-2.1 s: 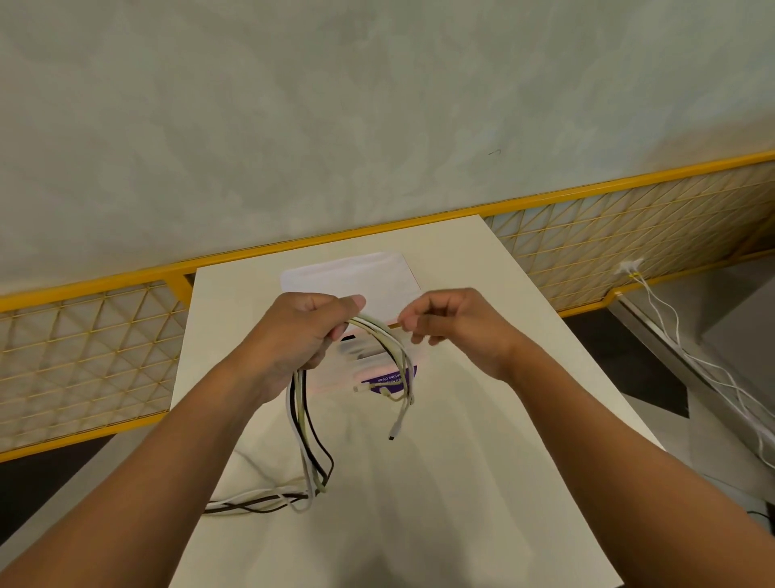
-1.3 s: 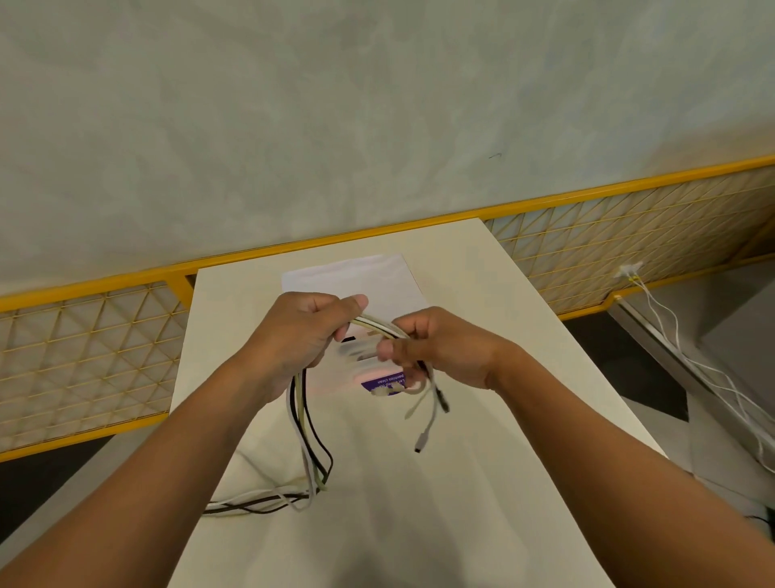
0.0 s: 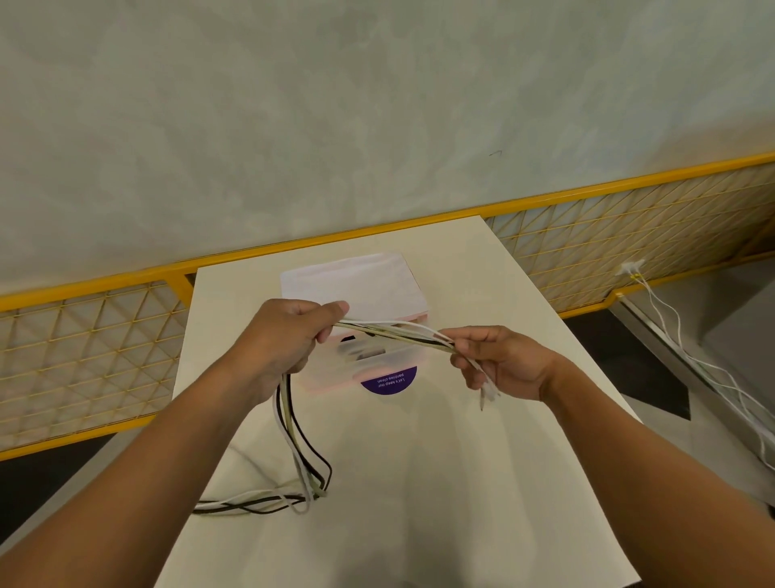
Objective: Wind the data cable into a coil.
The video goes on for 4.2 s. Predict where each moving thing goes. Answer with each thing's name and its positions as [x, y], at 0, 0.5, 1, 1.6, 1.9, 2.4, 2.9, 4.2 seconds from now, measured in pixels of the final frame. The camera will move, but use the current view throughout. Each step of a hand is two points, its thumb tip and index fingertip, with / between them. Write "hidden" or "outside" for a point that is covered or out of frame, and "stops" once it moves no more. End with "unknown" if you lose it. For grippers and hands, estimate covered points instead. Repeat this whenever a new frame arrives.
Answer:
bundle of black and white data cables: [357, 326] [354, 329] [344, 320] [340, 322] [353, 330] [323, 380] [366, 372] [413, 409]
left hand: [345, 302]/[319, 338] [347, 303]/[323, 338] [333, 296]/[310, 332] [339, 298]/[318, 334] [359, 303]/[332, 341] [388, 290]/[374, 326] [355, 396]/[356, 429] [383, 447]/[351, 461]
right hand: [457, 353]/[433, 345] [470, 385]/[456, 394] [473, 370]/[462, 377] [462, 390]/[458, 391] [466, 382]/[444, 367] [377, 326]/[366, 341] [464, 312]/[452, 323] [490, 262]/[474, 276]

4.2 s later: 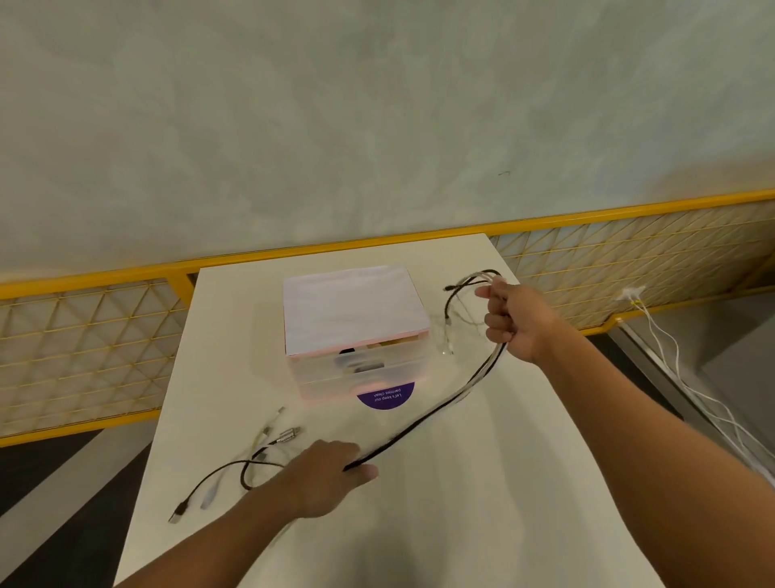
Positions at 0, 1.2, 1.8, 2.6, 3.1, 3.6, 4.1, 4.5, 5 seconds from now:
bundle of black and white data cables: [409, 428] [362, 389] [395, 384] [426, 319] [456, 356] [427, 372] [418, 354] [406, 185] [394, 150]
left hand: [377, 465]/[344, 478] [367, 391]/[353, 402] [321, 405]/[309, 427] [342, 330]/[350, 355] [345, 288]/[365, 295] [311, 249]/[351, 277] [316, 214]/[348, 256] [327, 124]/[331, 178] [269, 100]/[292, 110]
right hand: [496, 283]/[479, 296] [369, 410]/[375, 412] [402, 403]/[398, 390] [381, 324]/[374, 327] [398, 273]/[378, 268] [362, 274]/[333, 262] [361, 246]/[329, 229] [353, 166]/[337, 157] [340, 141]/[317, 114]

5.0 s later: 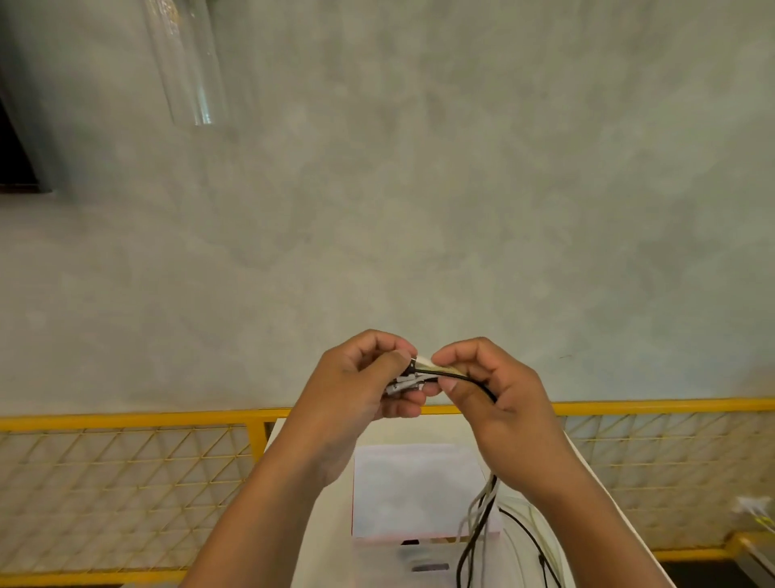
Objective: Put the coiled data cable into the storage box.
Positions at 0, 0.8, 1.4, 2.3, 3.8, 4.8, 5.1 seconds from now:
bundle of black and white data cables: [487, 393] [507, 405] [514, 484] [520, 517] [548, 512] [539, 487] [538, 480]
left hand: [403, 354]/[416, 358] [403, 362]/[414, 367] [442, 399]/[442, 370] [474, 490]/[450, 394] [453, 419]/[440, 450] [439, 411]/[447, 442] [440, 414]/[462, 459]
right hand: [446, 379]/[434, 366] [465, 382]/[449, 367] [460, 399]/[445, 381] [438, 423]/[423, 430] [458, 416]/[450, 419] [459, 409]/[439, 398] [462, 410]/[443, 404]

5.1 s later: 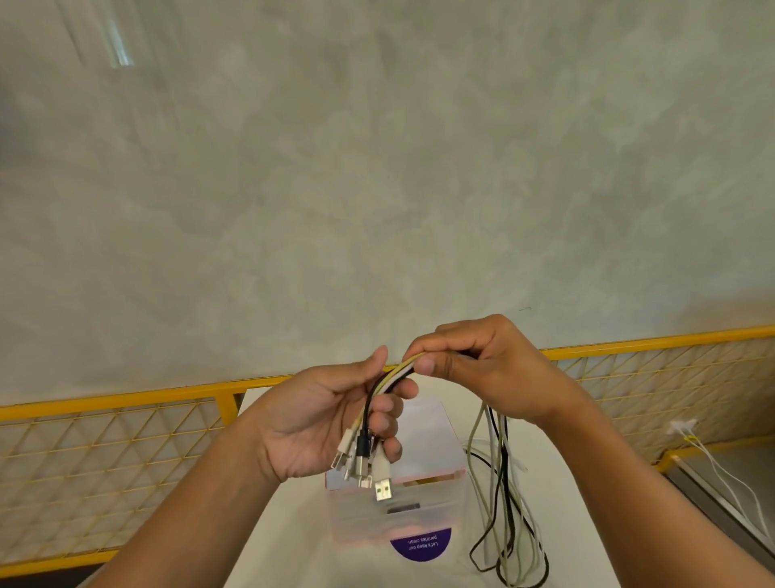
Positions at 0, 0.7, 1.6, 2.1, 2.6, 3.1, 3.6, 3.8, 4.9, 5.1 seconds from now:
bundle of black and white data cables: [490, 415] [490, 416] [392, 408] [438, 390] [437, 383] [429, 378] [428, 418] [431, 410] [431, 440] [435, 439]
left hand: [397, 362]/[420, 402] [409, 320]/[420, 327] [392, 333]/[401, 343] [430, 374]/[414, 407] [439, 361]/[431, 410] [413, 360]/[411, 411] [422, 345]/[431, 395] [412, 343]/[403, 382] [420, 347]/[424, 420] [421, 344]/[436, 403]
right hand: [419, 357]/[402, 353] [445, 329]/[427, 353] [392, 419]/[437, 446] [420, 405]/[428, 411] [440, 385]/[435, 366] [417, 385]/[420, 396] [402, 400]/[394, 396] [428, 372]/[412, 380] [402, 408]/[395, 399] [407, 387]/[406, 390]

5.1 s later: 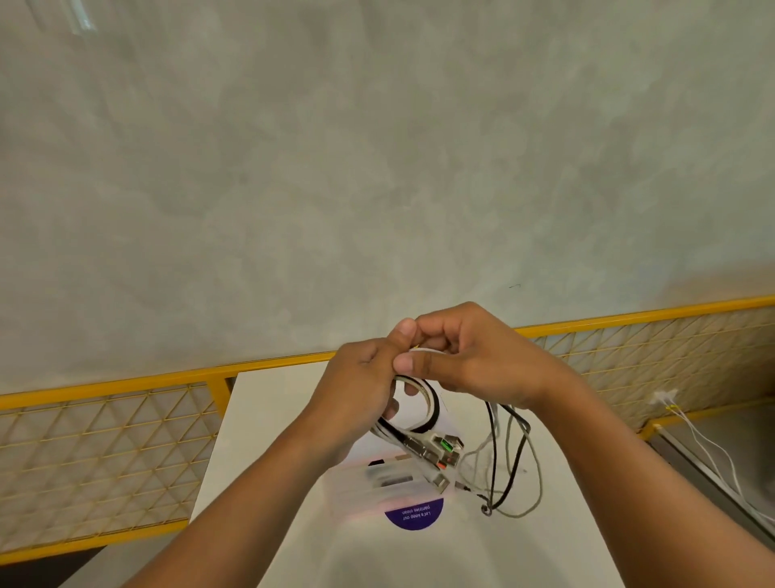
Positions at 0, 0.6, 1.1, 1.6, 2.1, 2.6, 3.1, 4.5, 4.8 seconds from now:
bundle of black and white data cables: [424, 410] [395, 374] [399, 367] [406, 410] [402, 402] [387, 385] [389, 389] [398, 399] [403, 379]
left hand: [408, 317]/[424, 375] [356, 304]/[354, 351] [348, 316]/[379, 351] [451, 390]/[436, 380] [413, 340]/[409, 378] [367, 326]/[373, 361] [377, 337]/[383, 360] [370, 365]/[375, 389] [377, 347]/[374, 360]
right hand: [395, 360]/[395, 363] [424, 363]/[400, 336] [402, 363]/[396, 355] [404, 393]/[394, 398] [396, 391]/[399, 377] [375, 386]/[390, 388] [405, 377]/[387, 352] [431, 357]/[434, 386] [439, 346]/[413, 349]

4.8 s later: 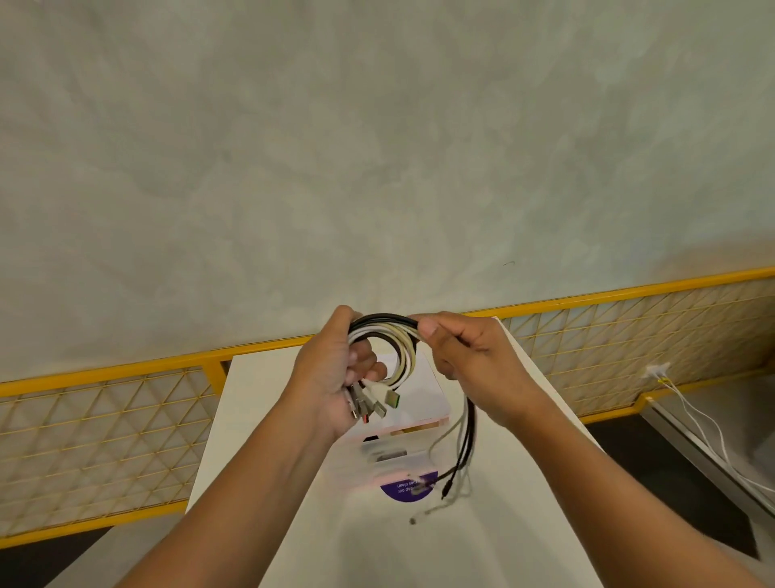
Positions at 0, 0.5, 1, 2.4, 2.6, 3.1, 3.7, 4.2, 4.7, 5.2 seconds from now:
bundle of black and white data cables: [390, 354] [384, 350] [396, 407] [394, 378] [389, 380] [381, 384] [384, 368] [388, 369] [390, 405] [391, 399]
left hand: [364, 323]/[360, 336] [356, 320]/[346, 353] [397, 305]/[409, 373] [392, 303]/[398, 336] [391, 305]/[393, 347] [383, 304]/[358, 361] [364, 303]/[341, 333] [370, 290]/[369, 332] [410, 342]/[409, 351] [393, 326]/[369, 364]
right hand: [426, 320]/[400, 324] [394, 337]/[391, 303] [404, 382]/[367, 371] [420, 312]/[412, 321] [407, 333]/[389, 325] [401, 323]/[402, 348] [410, 348]/[382, 313] [389, 365]/[386, 310] [397, 379]/[373, 344] [431, 362]/[423, 360]

